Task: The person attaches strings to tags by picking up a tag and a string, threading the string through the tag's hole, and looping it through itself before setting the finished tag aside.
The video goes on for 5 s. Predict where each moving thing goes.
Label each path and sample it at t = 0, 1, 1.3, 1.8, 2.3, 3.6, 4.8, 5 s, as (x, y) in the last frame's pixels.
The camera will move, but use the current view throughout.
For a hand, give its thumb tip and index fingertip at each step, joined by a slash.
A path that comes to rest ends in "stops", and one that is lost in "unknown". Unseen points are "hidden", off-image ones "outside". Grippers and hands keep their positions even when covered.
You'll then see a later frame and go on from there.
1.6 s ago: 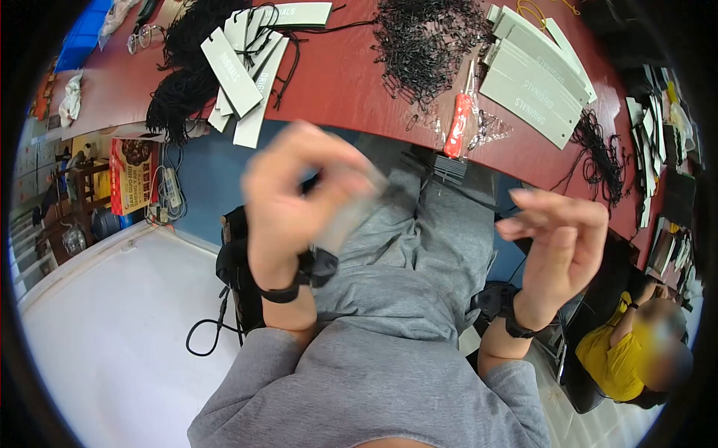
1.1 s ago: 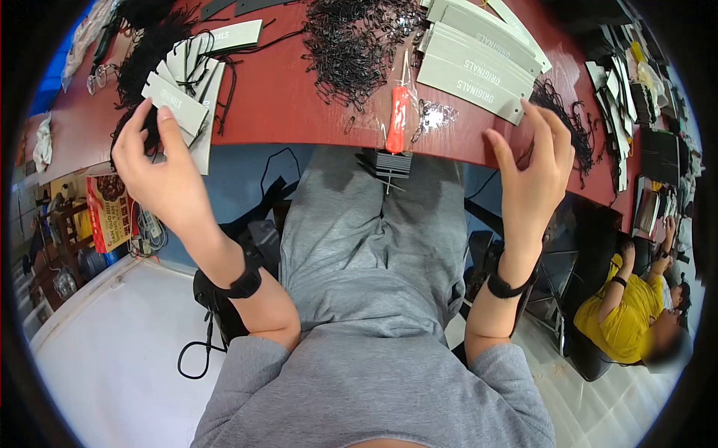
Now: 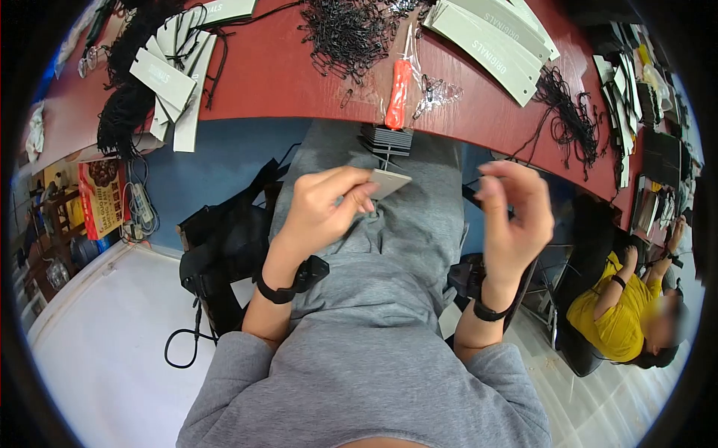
grey paper tag: (384, 184) (385, 177) (383, 173) (387, 156) (389, 154) (395, 157) (389, 205) (381, 204)
black string loop: hidden (593, 244) (381, 213) (389, 177) (389, 170) (395, 164) (389, 184) (388, 177)
left hand: (371, 184)/(370, 186) (373, 178)/(375, 175) (369, 174)/(377, 166) (373, 164)/(372, 161) (371, 161)/(369, 156) (383, 166)/(379, 150) (373, 223)/(384, 209) (384, 221)/(386, 211)
right hand: (481, 179)/(493, 167) (656, 259)/(632, 261) (387, 222)/(377, 218) (381, 183)/(395, 173) (391, 172)/(416, 168) (392, 168)/(414, 161) (396, 205)/(403, 192) (383, 192)/(385, 174)

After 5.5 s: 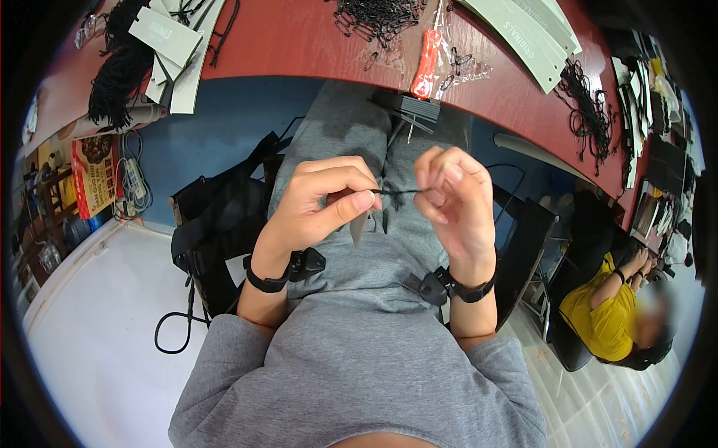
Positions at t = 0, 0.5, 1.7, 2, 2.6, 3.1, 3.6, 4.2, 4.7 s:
grey paper tag: (359, 222) (357, 216) (351, 189) (385, 190) (366, 174) (136, 25) (139, 36) stops
black string loop: (401, 192) (413, 181) (402, 172) (473, 171) (471, 158) (183, 1) outside stops
grey paper tag: (515, 32) (515, 32) (515, 32) (515, 32) (515, 32) (515, 32) (562, 78) (399, 154) (411, 123)
left hand: (377, 198)/(374, 201) (366, 182)/(366, 188) (388, 200)/(377, 158) (386, 203)/(383, 170) (357, 182)/(346, 144) (154, 1)/(97, 22) (334, 49)/(331, 16) (388, 153)/(390, 145) (394, 121)/(371, 133)
right hand: (449, 164)/(437, 181) (455, 182)/(422, 164) (446, 169)/(476, 142) (539, 161)/(582, 174) (532, 142)/(568, 150) (540, 98)/(567, 81) (608, 122)/(642, 127) (421, 156)/(439, 122) (550, 127)/(559, 125)

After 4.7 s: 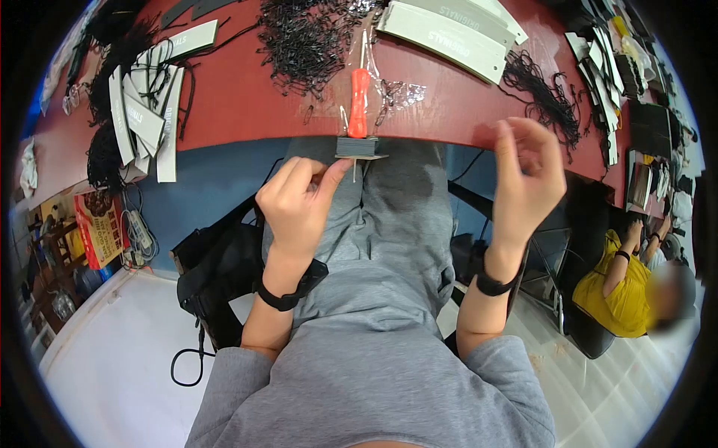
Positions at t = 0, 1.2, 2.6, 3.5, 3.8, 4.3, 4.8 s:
grey paper tag: (361, 158) (349, 160) (353, 163) (358, 168) (366, 188) (353, 211) (346, 215)
black string loop: hidden (363, 227) hidden (371, 178) (366, 177) (357, 189) (349, 198)
left hand: (343, 161)/(325, 176) (378, 240)/(376, 201) (339, 169)/(342, 153) (345, 180)/(343, 167) (342, 196)/(347, 186) (350, 218)/(360, 200) (348, 228)/(349, 212)
right hand: (497, 129)/(507, 124) (377, 233)/(378, 218) unknown

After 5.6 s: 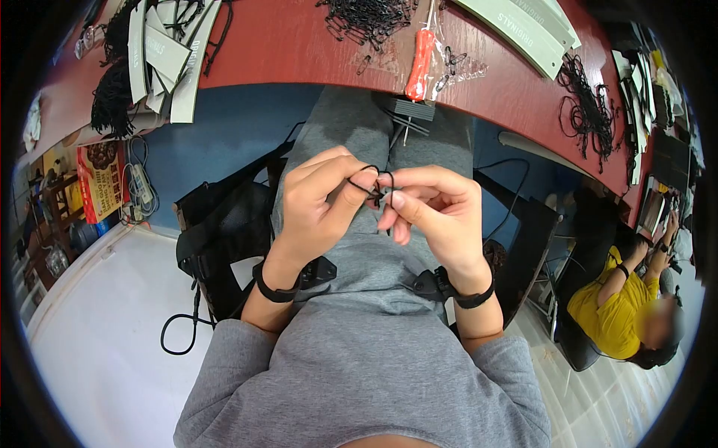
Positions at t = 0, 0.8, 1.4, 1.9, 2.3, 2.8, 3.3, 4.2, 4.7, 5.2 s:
grey paper tag: (370, 196) (344, 196) (146, 83) (135, 48) (134, 61) stops
black string loop: (374, 183) (413, 184) (205, 64) (175, 10) (164, 34) stops
grey paper tag: (513, 27) (513, 27) (513, 27) (507, 24) (541, 45) (433, 194) (401, 146) (398, 125) (408, 123) (408, 123)
black string loop: hidden hidden hidden hidden hidden hidden hidden (615, 128) (623, 163) (405, 142)
left hand: (377, 179)/(374, 178) (379, 207)/(371, 171) (176, 29)/(161, 41) (160, 1)/outside (339, 56)/(342, 33) (405, 213)/(403, 171) (384, 155)/(384, 149) (366, 138)/(364, 132) (358, 133)/(362, 124) (367, 133)/(374, 127)
right hand: (392, 199)/(381, 180) (461, 180)/(472, 174) (480, 118)/(506, 84) (537, 69)/(557, 52) (555, 91)/(580, 87) (455, 208)/(474, 193) (408, 154)/(420, 147) (613, 132)/(612, 136) (642, 171)/(618, 145) (407, 153)/(416, 139)

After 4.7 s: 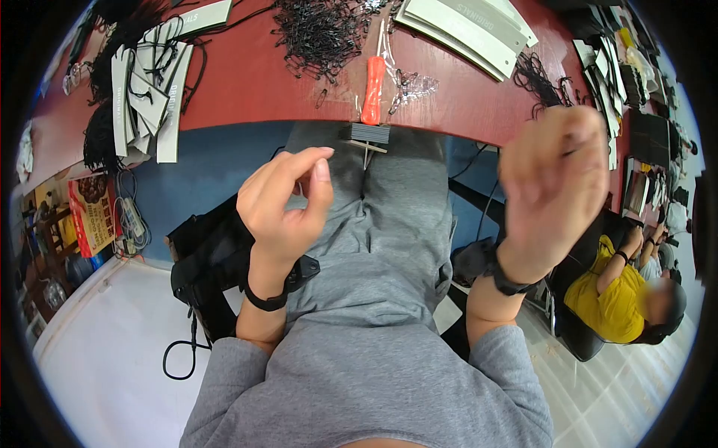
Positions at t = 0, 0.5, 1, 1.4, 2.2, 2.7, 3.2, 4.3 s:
grey paper tag: (366, 146) (366, 146) (369, 149) (370, 147) (371, 150) (371, 192) (364, 205) (343, 206)
black string loop: (570, 150) (367, 164) (370, 168) (367, 169) (372, 169) (365, 168) (364, 179) (356, 193)
left hand: (321, 161)/(324, 152) (330, 160)/(337, 153) (353, 155)/(352, 137) (347, 153)/(355, 139) (353, 157)/(351, 147) (347, 200)/(357, 183) (354, 211)/(360, 199) (353, 223)/(354, 213)
right hand: (592, 154)/(562, 134) (371, 173)/(377, 160) (373, 169)/(388, 158) (373, 170)/(393, 169) (371, 168)/(391, 168) (369, 201)/(384, 192) (377, 216)/(377, 207) (365, 174)/(366, 168)

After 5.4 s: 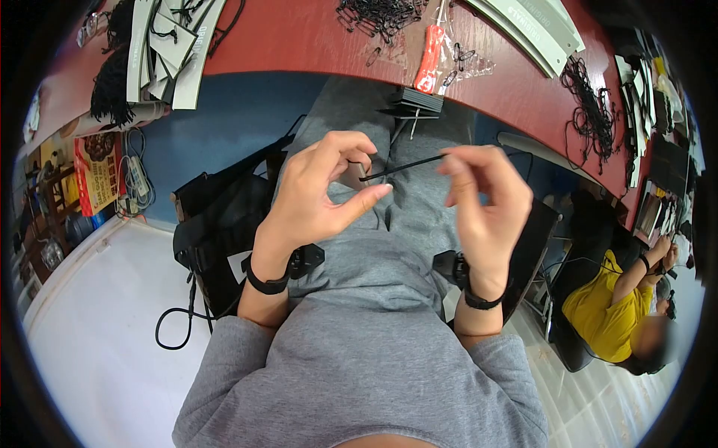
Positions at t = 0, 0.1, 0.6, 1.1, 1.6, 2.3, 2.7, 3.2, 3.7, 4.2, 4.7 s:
grey paper tag: (350, 179) (353, 183) (430, 239) (141, 31) outside stops
black string loop: (404, 167) (427, 164) (499, 200) hidden hidden hidden hidden hidden hidden hidden hidden
grey paper tag: hidden hidden hidden hidden (536, 2) (537, 14) (570, 33) (404, 167) (404, 153) (402, 119) (397, 117)
left hand: (383, 186)/(375, 167) (380, 188)/(375, 164) (444, 254)/(449, 218) unknown
right hand: (451, 162)/(449, 159) (490, 153)/(488, 150) (560, 160)/(556, 153) (517, 113)/(522, 88) (550, 71)/(570, 56) (545, 67)/(568, 50) (578, 79)/(603, 66) (420, 177)/(440, 106) (407, 159)/(435, 89) (492, 141)/(515, 115) (595, 166)/(600, 167)

